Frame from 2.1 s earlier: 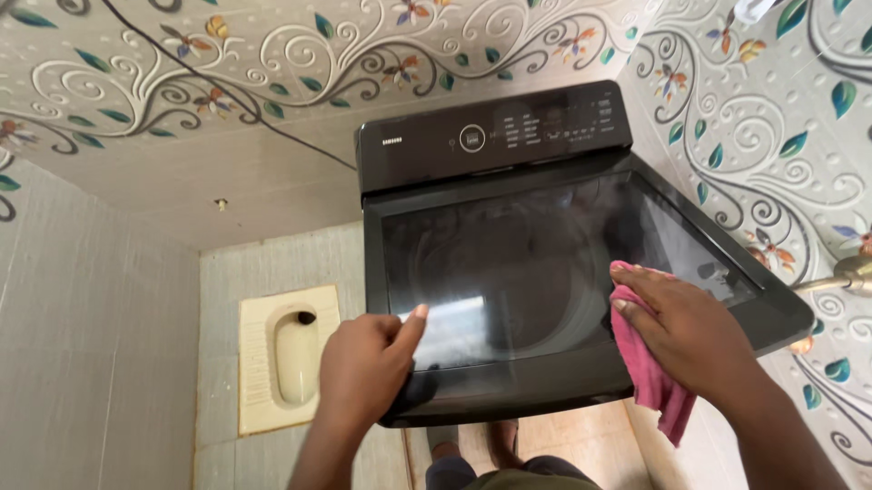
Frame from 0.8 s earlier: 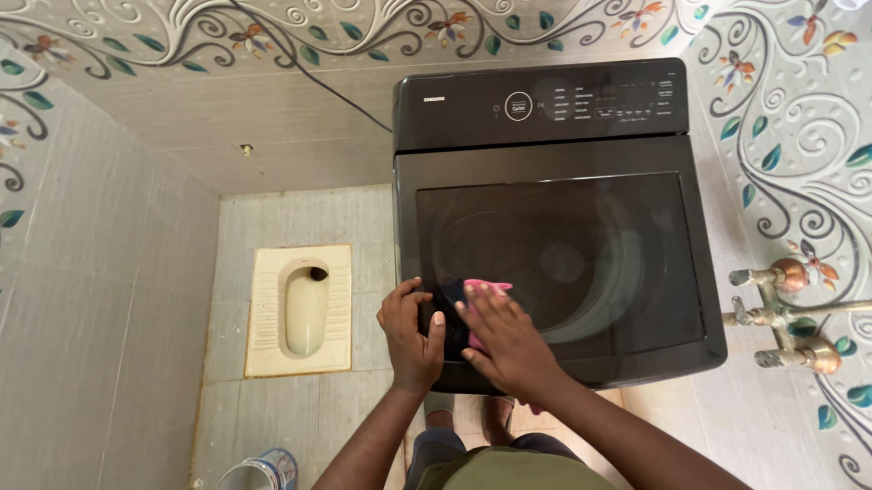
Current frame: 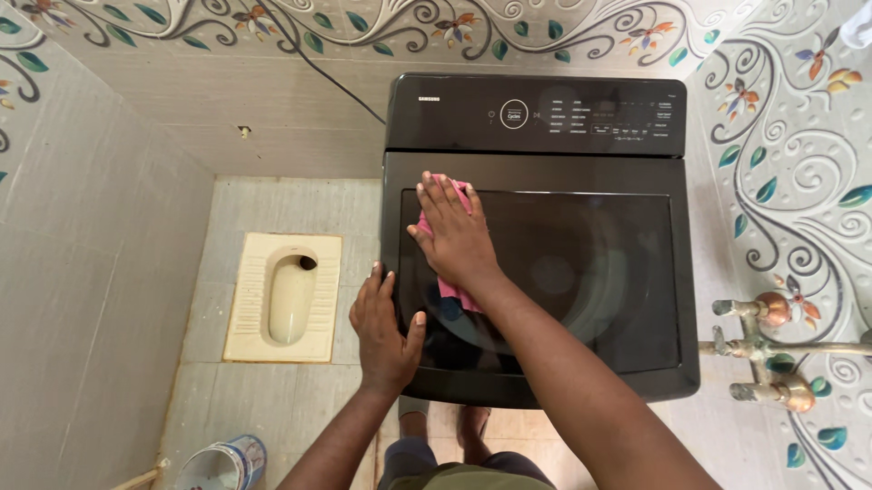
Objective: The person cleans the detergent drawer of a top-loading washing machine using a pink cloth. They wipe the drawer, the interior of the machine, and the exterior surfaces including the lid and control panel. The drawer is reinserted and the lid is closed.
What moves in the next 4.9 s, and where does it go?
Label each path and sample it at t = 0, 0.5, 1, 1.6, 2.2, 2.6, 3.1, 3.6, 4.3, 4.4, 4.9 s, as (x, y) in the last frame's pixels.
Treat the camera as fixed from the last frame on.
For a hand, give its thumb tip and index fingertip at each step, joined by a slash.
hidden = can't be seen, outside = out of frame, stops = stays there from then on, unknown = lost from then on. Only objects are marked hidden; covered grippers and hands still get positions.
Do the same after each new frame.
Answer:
pink cloth: (450, 245) (617, 257) (670, 339) (523, 352) (409, 217) (435, 175) (589, 172) (616, 332) (414, 350) (415, 339) (406, 212)
left hand: (422, 314)/(387, 275) (420, 309)/(394, 278) (422, 304)/(394, 275) (428, 313)/(400, 269) (445, 323)/(403, 270) (437, 320)/(402, 273) (426, 318)/(398, 277) (426, 309)/(392, 269) (326, 316)/(351, 279) (324, 304)/(350, 279) (369, 255)/(363, 225)
right hand: (410, 230)/(422, 184) (594, 204)/(635, 168) (641, 317)/(655, 276) (498, 385)/(476, 341) (361, 176)/(377, 123) (412, 131)/(429, 76) (593, 136)/(639, 97) (604, 326)/(632, 287) (378, 371)/(369, 304) (370, 350)/(366, 285) (361, 189)/(362, 151)

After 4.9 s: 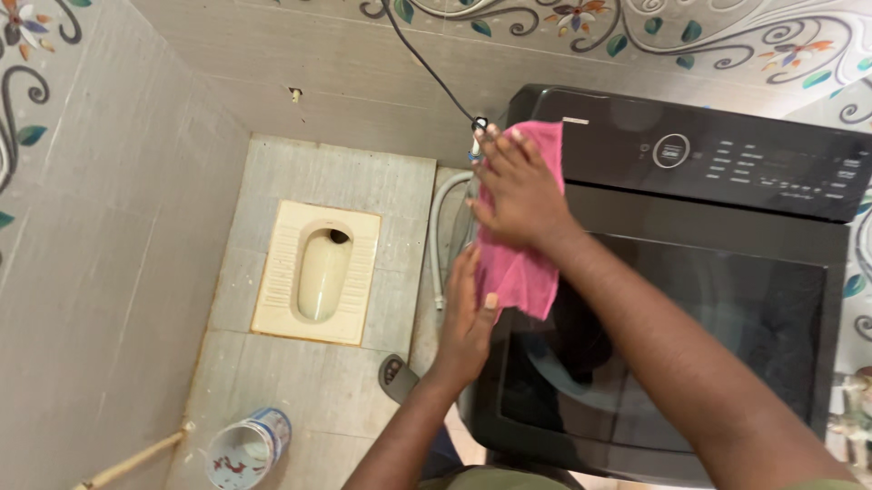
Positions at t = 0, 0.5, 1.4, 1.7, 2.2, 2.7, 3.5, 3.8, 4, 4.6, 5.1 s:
pink cloth: (519, 238) (525, 156) (466, 237) (465, 334) (523, 167) (463, 220) (474, 331) (513, 194) (485, 169) (450, 276) (457, 354)
left hand: (492, 296)/(476, 251) (545, 161)/(512, 110) (487, 204)/(480, 194) (485, 306)/(477, 288) (535, 167)/(527, 151) (480, 185)/(493, 191) (492, 337)/(479, 307) (525, 206)/(508, 180) (496, 148)/(502, 145) (452, 207)/(472, 219) (439, 290)/(471, 304)
right hand: (472, 205)/(477, 160) (545, 101)/(547, 78) (534, 134)/(571, 87) (535, 133)/(572, 85) (547, 134)/(573, 90) (542, 130)/(571, 80) (534, 123)/(570, 81) (541, 129)/(582, 84) (531, 127)/(571, 79) (533, 142)/(571, 85) (533, 137)/(574, 78)

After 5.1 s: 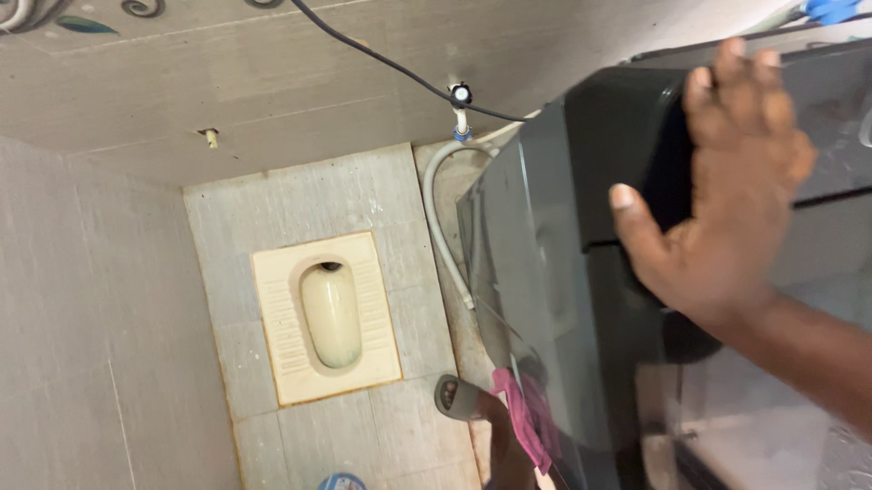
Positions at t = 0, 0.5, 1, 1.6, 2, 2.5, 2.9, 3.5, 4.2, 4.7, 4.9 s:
pink cloth: (523, 416) (521, 424) (545, 256) (640, 166) (648, 180) (703, 183) (834, 140) outside (699, 176) (591, 176) (621, 165)
left hand: (474, 342)/(514, 339) (496, 365)/(552, 357) (555, 210)/(558, 187) (664, 111)/(648, 73) (753, 180)/(682, 126) (800, 186)/(738, 169) outside outside (764, 175)/(721, 166) (643, 164)/(632, 148) (696, 153)/(657, 130)
right hand: (623, 195)/(702, 79) (582, 160)/(646, 51) (656, 182)/(654, 102) (674, 231)/(661, 188) (706, 253)/(716, 237) (844, 228)/(861, 211) (820, 233)/(839, 221) (815, 223)/(834, 213) (821, 222)/(846, 214) (839, 232)/(860, 220) (830, 221)/(856, 217)

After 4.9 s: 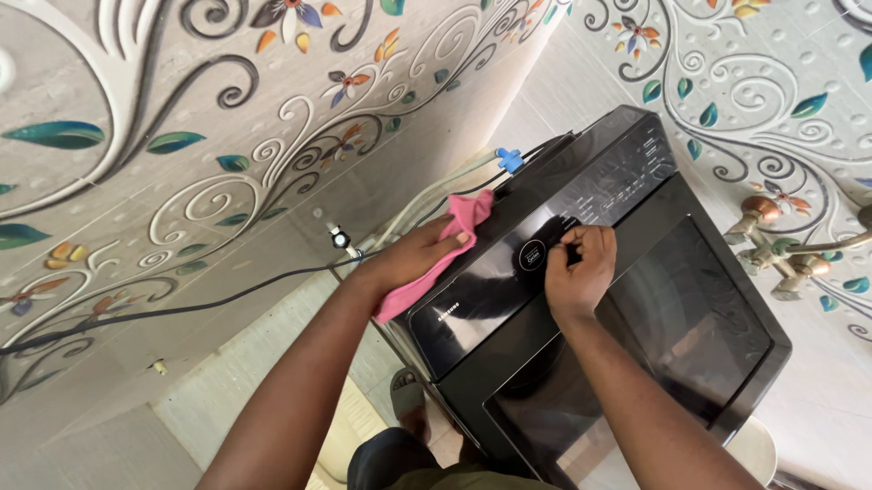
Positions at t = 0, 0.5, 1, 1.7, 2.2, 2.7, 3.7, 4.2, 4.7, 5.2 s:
pink cloth: (436, 253) (515, 202) (540, 178) (490, 190) (394, 263) (387, 287) (392, 262) (374, 273) (452, 186) (485, 176)
left hand: (468, 236)/(454, 216) (552, 181)/(545, 164) (563, 160)/(556, 156) (509, 179)/(505, 174) (404, 251)/(415, 255) (397, 282)/(406, 267) (406, 234)/(417, 236) (370, 272)/(377, 284) (472, 208)/(455, 194) (562, 174)/(540, 155)
right hand: (561, 245)/(568, 241) (543, 239)/(568, 213) (539, 239)/(564, 214) (541, 233)/(565, 208) (545, 231)/(567, 209) (546, 232)/(567, 211) (548, 226)/(571, 208) (546, 220)/(573, 206) (538, 212)/(561, 204) (569, 221)/(589, 201)

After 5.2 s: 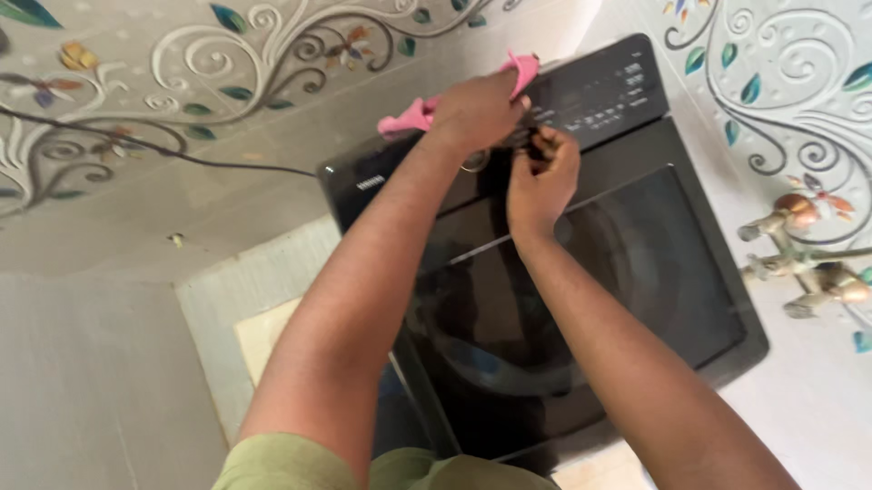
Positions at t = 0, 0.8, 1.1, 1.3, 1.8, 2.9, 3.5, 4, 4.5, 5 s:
pink cloth: (443, 106) (778, 311) outside (802, 276) (697, 173) (700, 246) (655, 174) (623, 146) (667, 258) (635, 126)
left hand: (521, 109)/(506, 93) (813, 440)/(824, 394) (750, 236)/(735, 214) (656, 159)/(661, 136) (631, 166)/(638, 116) (639, 148)/(636, 119) (655, 145)/(652, 110) (653, 154)/(665, 107) (654, 158)/(668, 111) (657, 157)/(666, 100)
right hand: (518, 156)/(541, 135) (867, 348)/(820, 304) outside (795, 293)/(783, 277) (716, 175)/(699, 172) (731, 232)/(689, 249) (664, 140)/(646, 119) (625, 113)/(593, 128) (673, 225)/(647, 228) (642, 87)/(596, 112)

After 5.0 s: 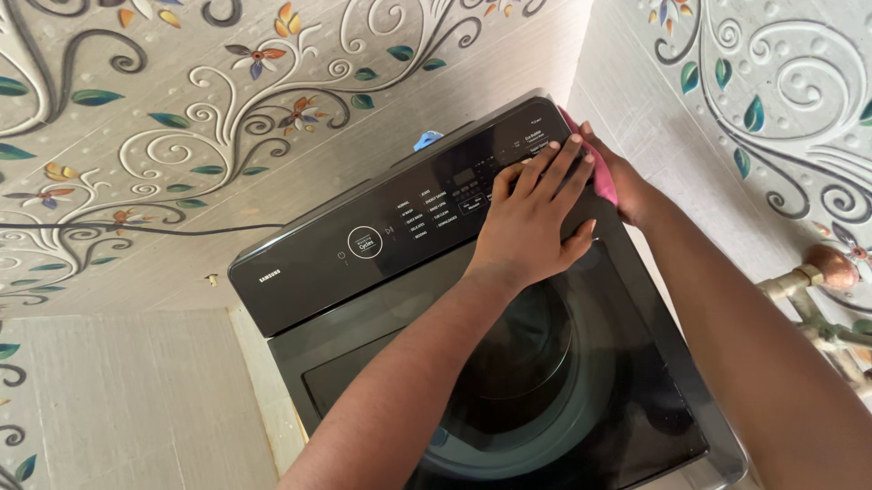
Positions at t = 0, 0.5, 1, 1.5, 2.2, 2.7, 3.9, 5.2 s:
pink cloth: (597, 166) (653, 281) (689, 407) (566, 168) (709, 362) (616, 259) hidden (732, 400)
left hand: (589, 223)/(587, 160) (595, 217)/(591, 160) (585, 219)/(581, 165) (582, 226)/(566, 155) (582, 218)/(576, 159) (582, 217)/(569, 158) (578, 214)/(566, 154) (615, 199)/(614, 128)
right hand: (590, 127)/(556, 153) (663, 252)/(634, 256) (681, 379)/(675, 343) (565, 134)/(537, 115) (700, 340)/(682, 330) (643, 219)/(601, 182) (550, 203)/(524, 224) (719, 379)/(698, 351)

